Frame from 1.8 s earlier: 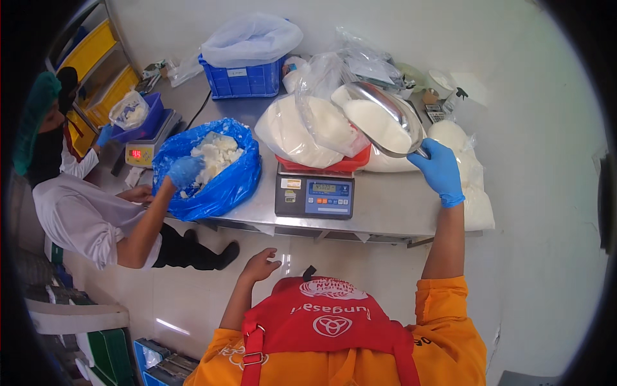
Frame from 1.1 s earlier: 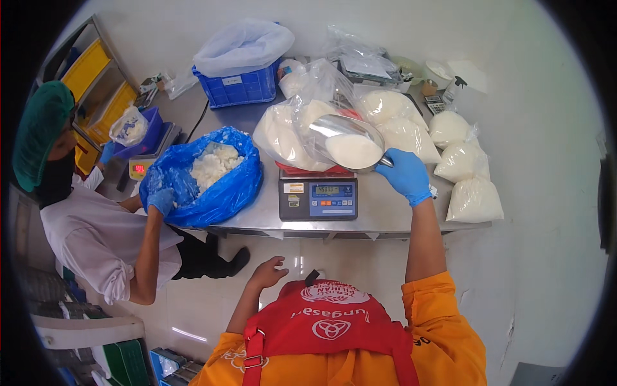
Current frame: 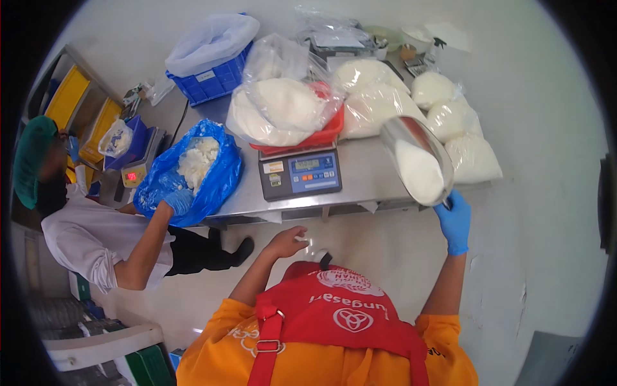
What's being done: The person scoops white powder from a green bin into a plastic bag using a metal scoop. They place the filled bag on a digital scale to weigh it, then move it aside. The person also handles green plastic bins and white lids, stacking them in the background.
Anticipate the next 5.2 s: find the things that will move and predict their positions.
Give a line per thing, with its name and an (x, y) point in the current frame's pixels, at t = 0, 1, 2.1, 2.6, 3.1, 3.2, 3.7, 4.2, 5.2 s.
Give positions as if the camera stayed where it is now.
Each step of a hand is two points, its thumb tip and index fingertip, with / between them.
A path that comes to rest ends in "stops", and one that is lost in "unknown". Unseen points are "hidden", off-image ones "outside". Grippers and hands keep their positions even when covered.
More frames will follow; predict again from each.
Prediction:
large metal scoop: (418, 162) outside outside outside outside stops
left hand: (307, 245)/(305, 230) (415, 354)/(422, 350) outside outside outside outside outside outside outside
right hand: (434, 199)/(442, 197) outside outside outside outside outside outside outside outside

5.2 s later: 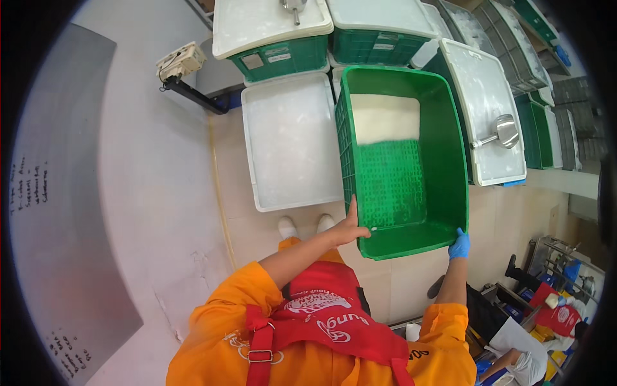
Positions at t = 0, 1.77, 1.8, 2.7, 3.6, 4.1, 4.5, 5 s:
green plastic bin: (403, 162) (405, 157) (405, 157) (405, 157) (405, 157) (405, 157) (405, 157) (383, 173)
white plastic bin lid: (292, 143) (179, 197) (177, 199) (217, 54) (247, 14) (248, 13) (239, 12) (239, 12)
left hand: (366, 233)/(355, 192) (233, 262)/(237, 256) (233, 265)/(237, 259) (190, 118)/(195, 116) (209, 55)/(212, 61) (211, 55)/(213, 61) (275, 144)/(281, 147) (342, 137)/(333, 122)
right hand: (459, 228)/(459, 223) (199, 194)/(196, 196) (183, 199)/(182, 203) (352, 238)/(359, 219) (334, 287)/(342, 282) (335, 286)/(342, 283) (417, 270)/(413, 270) (384, 254)/(384, 250)

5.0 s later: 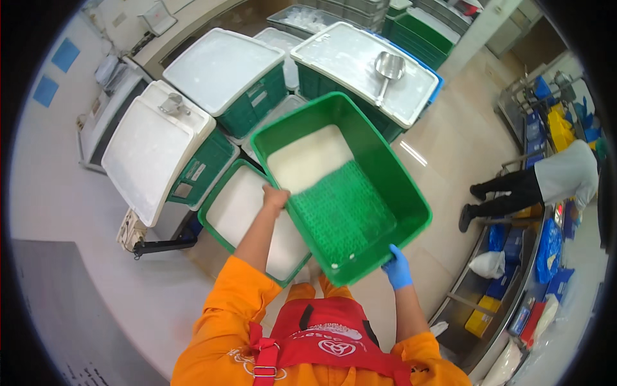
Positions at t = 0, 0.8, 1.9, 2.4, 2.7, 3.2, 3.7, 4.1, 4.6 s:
green plastic bin: (339, 189) (332, 195) (176, 150) (186, 232) (177, 259) (144, 281) (98, 180) (284, 127) (376, 212)
left hand: (288, 192)/(274, 186) (289, 248)/(299, 235) unknown
right hand: (391, 243)/(389, 240) (400, 264)/(422, 241) outside outside outside outside outside (353, 378)/(406, 373) (449, 250)/(461, 249)

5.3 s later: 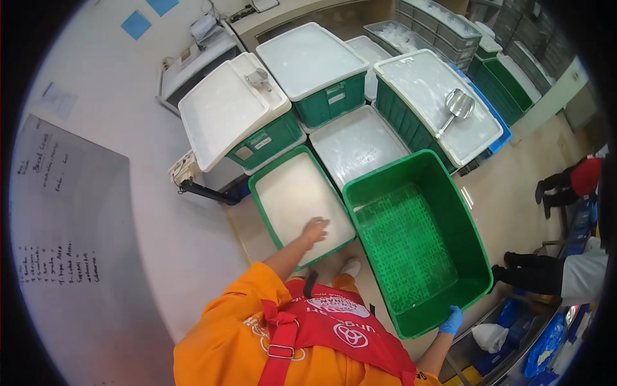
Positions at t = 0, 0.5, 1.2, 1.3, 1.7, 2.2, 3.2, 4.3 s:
green plastic bin: (416, 241) (418, 261) (425, 268) (424, 270) (421, 263) (414, 240) (415, 254) hidden
white plastic bin lid: (222, 114) (222, 114) (222, 114) (222, 114) (222, 114) (225, 115) (382, 179) (400, 218)
left hand: (329, 221)/(323, 219) (309, 214)/(309, 207) (326, 191)/(323, 177) (314, 194)/(307, 182) (296, 217)/(285, 210) (204, 161)/(203, 158) (336, 246)/(337, 221) (357, 255)/(349, 243)
right hand: (452, 308)/(454, 305) (439, 324)/(438, 321) (435, 335)/(434, 331) (435, 334)/(434, 331) (432, 327)/(429, 323) (427, 316)/(428, 312) (436, 270)/(424, 265) (416, 287)/(418, 286)

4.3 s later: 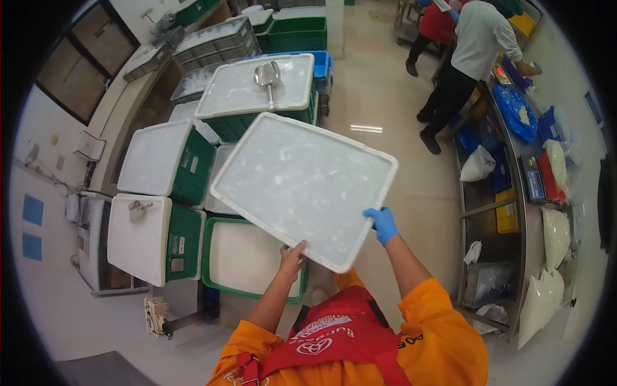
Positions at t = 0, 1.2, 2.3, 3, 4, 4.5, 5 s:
green plastic bin: hidden (490, 186) (408, 4) outside outside outside hidden
white plastic bin lid: (305, 189) (432, 173) outside outside outside outside outside
left hand: (301, 243)/(292, 243) (301, 211)/(300, 212) (328, 34)/(326, 38) (368, 4)/(366, 10) outside/(355, 2) outside outside
right hand: (366, 211)/(368, 208) (460, 178)/(477, 178) outside/(399, 0) outside outside outside outside

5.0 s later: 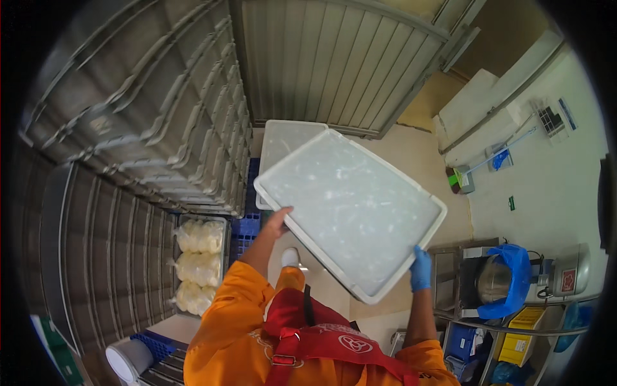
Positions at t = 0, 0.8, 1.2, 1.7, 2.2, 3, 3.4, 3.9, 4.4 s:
white plastic bin lid: (351, 212) (317, 148) (335, 126) (345, 140) (345, 140) hidden hidden hidden hidden
left hand: (292, 208)/(293, 207) (246, 225)/(257, 232) (254, 173)/(253, 184) (278, 219)/(276, 222) (326, 261)/(319, 259) outside/(364, 383) outside outside outside
right hand: (417, 246)/(414, 249) (296, 240)/(293, 239) (302, 180)/(299, 191) (342, 280)/(345, 286) (364, 340)/(365, 339) outside outside outside outside

